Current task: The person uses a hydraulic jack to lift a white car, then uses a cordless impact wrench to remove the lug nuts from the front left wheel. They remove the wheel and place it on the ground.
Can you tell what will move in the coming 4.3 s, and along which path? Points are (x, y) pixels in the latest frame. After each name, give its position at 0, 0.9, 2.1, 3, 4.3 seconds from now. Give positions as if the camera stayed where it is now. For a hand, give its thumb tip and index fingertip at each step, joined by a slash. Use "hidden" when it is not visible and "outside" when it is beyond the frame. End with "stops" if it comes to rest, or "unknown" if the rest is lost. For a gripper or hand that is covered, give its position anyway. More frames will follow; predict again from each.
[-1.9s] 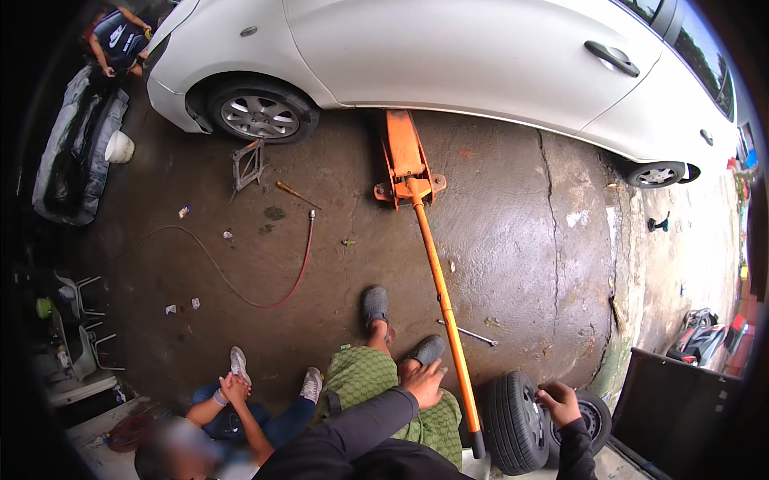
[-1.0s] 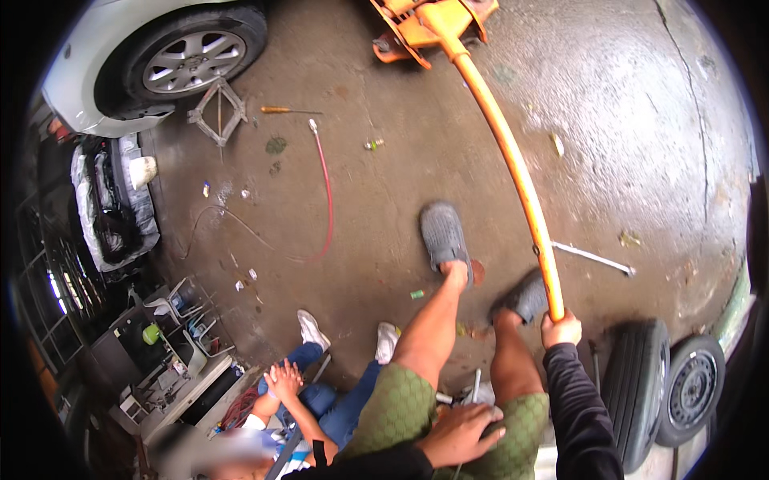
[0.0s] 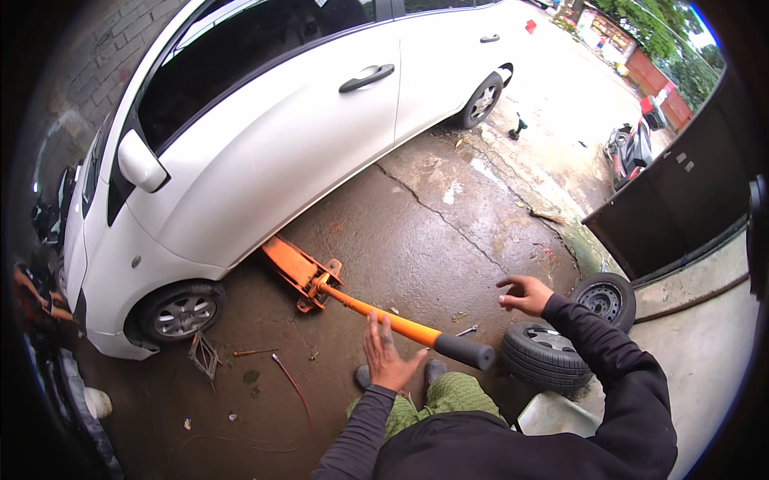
orange hydraulic floor jack: (324, 288) (315, 276) stops
blue cordless impact wrench: (518, 126) (518, 126) (518, 126) (518, 126) (545, 139)
left hand: (421, 351)/(384, 314) (343, 338)/(362, 361) (409, 260)/(404, 271) (525, 102)/(519, 99) (549, 136)/(550, 137)
right hand: (501, 298)/(498, 289) (519, 286)/(519, 295) (550, 197)/(551, 201) (580, 184)/(579, 185) (480, 135)/(475, 137)

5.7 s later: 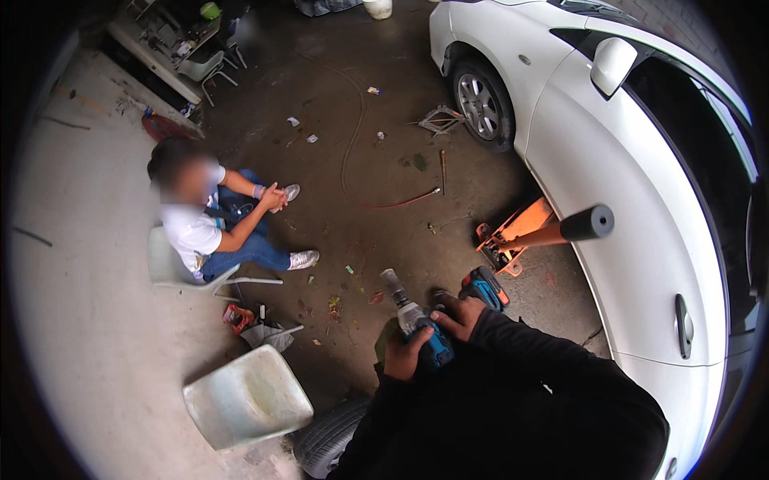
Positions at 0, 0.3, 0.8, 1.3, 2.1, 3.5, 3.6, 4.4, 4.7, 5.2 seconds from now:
blue cordless impact wrench: (435, 326) (378, 225) (365, 131) (390, 122) (396, 115) (428, 121) (429, 120) (443, 125) stops
grey metal scissor jack: (441, 120) (441, 120) (441, 120) (441, 120) (459, 131) (511, 189) stops
left hand: (426, 331)/(421, 322) (371, 225)/(369, 221) (370, 128)/(363, 130) (395, 119)/(389, 119) (403, 114)/(396, 104) (431, 116)/(426, 110) (431, 115)/(427, 107) (512, 190)/(513, 184) (513, 190)/(514, 186) (512, 191)/(515, 178)
right hand: (434, 317)/(435, 302) (410, 215)/(416, 202) (457, 194)/(468, 201) (461, 184)/(468, 188) (463, 137)/(470, 139) (496, 200)/(496, 203) (495, 202)/(492, 202) (485, 202)/(486, 206) (483, 206)/(484, 208) (508, 190)/(506, 189)

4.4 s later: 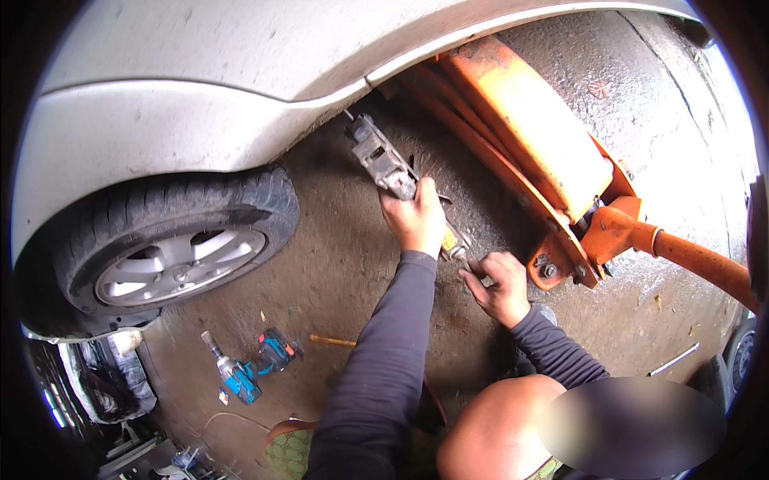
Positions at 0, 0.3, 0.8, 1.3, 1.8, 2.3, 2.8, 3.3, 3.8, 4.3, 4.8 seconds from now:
grey metal scissor jack: (400, 182) (403, 178) (404, 172) (412, 166) (405, 168) (413, 160) (411, 161) (407, 165) (409, 166) (407, 165) (401, 147)
left hand: (423, 177)/(398, 170) (427, 175)/(405, 165) (427, 175)/(378, 162) (433, 175)/(378, 159) (434, 175)/(375, 160) (440, 173)/(378, 159) (444, 173)/(384, 160) (437, 173)/(382, 161) (437, 177)/(380, 168) (437, 175)/(395, 168) (382, 121)/(373, 129)
right hand: (466, 272)/(476, 267) (473, 275)/(480, 269) (417, 186)/(410, 191) (425, 187)/(422, 182) (427, 197)/(422, 191) (433, 188)/(431, 183) (439, 188)/(434, 180) (432, 193)/(430, 189) (430, 194)/(429, 189) (433, 180)/(439, 174) (413, 201)/(421, 161)

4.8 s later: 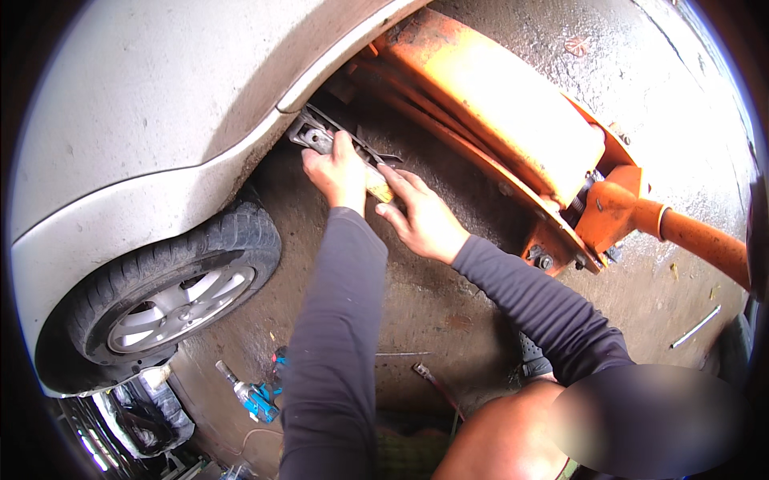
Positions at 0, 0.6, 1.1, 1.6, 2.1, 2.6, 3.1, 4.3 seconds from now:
grey metal scissor jack: (354, 158) (346, 160) (351, 161) (343, 171) (347, 173) (348, 169) (351, 164) (352, 140)
left hand: (334, 133)/(330, 142) (308, 98)/(292, 102) (304, 112)/(292, 114) (307, 117)/(294, 117) (306, 116)/(298, 116) (305, 118)/(297, 116) (302, 114)/(297, 115) (307, 76)/(288, 86)
right hand: (380, 212)/(382, 167) (397, 209)/(390, 220) (398, 219)/(413, 220) (388, 219)/(380, 238) (389, 222)/(391, 235) (395, 228)/(406, 225) (409, 203)/(405, 230) (397, 193)/(415, 196)

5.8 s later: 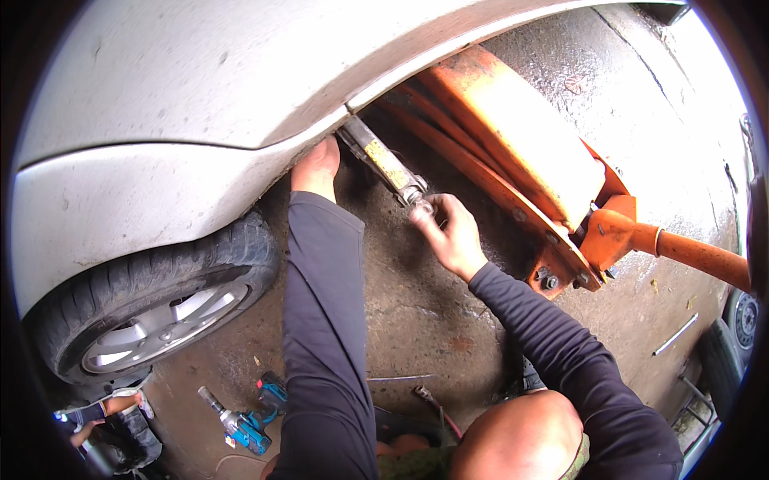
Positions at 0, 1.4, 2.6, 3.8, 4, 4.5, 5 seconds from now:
yellow-handled screwdriver: (384, 378) (384, 378) (384, 378) (384, 378) (384, 378) (366, 369) (357, 270)
left hand: (304, 107)/(305, 97) (370, 119)/(336, 118) (400, 146)/(395, 155) (433, 389)/(409, 394) (423, 399)/(399, 408) (336, 347)/(344, 354) (315, 281)/(330, 280)
right hand: (416, 216)/(427, 208) (423, 202)/(427, 209) (426, 193)/(407, 216) (427, 204)/(416, 236) (412, 278)/(421, 293) (401, 355)/(403, 345) (430, 214)/(422, 206)

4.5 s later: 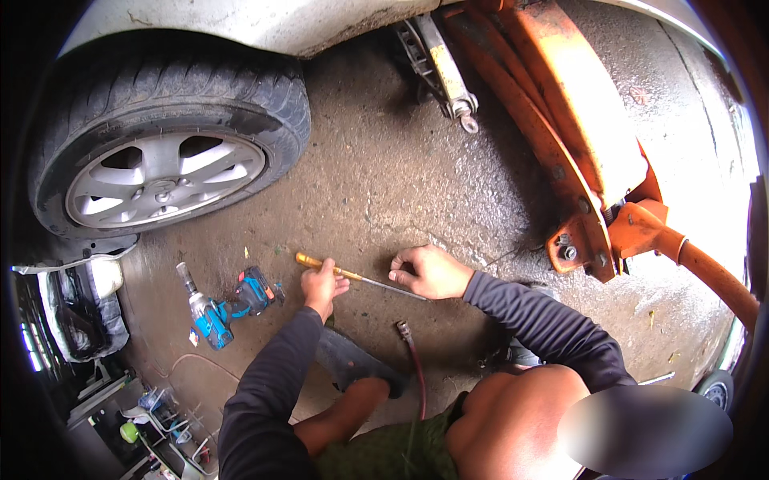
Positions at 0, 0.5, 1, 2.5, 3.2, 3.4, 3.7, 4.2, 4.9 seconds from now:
yellow-handled screwdriver: (357, 277) (382, 167) (388, 178) (661, 202) (365, 165) (379, 142) (402, 106) (609, 108) (519, 130)
left hand: (330, 256)/(335, 267) (333, 178)/(348, 183) (340, 190)/(350, 196) (668, 177)/(644, 162) (275, 181)/(292, 196) (271, 141)/(295, 167) (310, 71)/(336, 113) (631, 112)/(624, 84) (460, 44)/(483, 79)
right hand: (396, 277)/(401, 268) (471, 140)/(464, 133) (452, 145)/(440, 140) (546, 126)/(545, 112) (474, 151)/(473, 141) (501, 152)/(502, 137) (586, 143)/(589, 123) (614, 144)/(632, 123) (619, 146)/(626, 135)

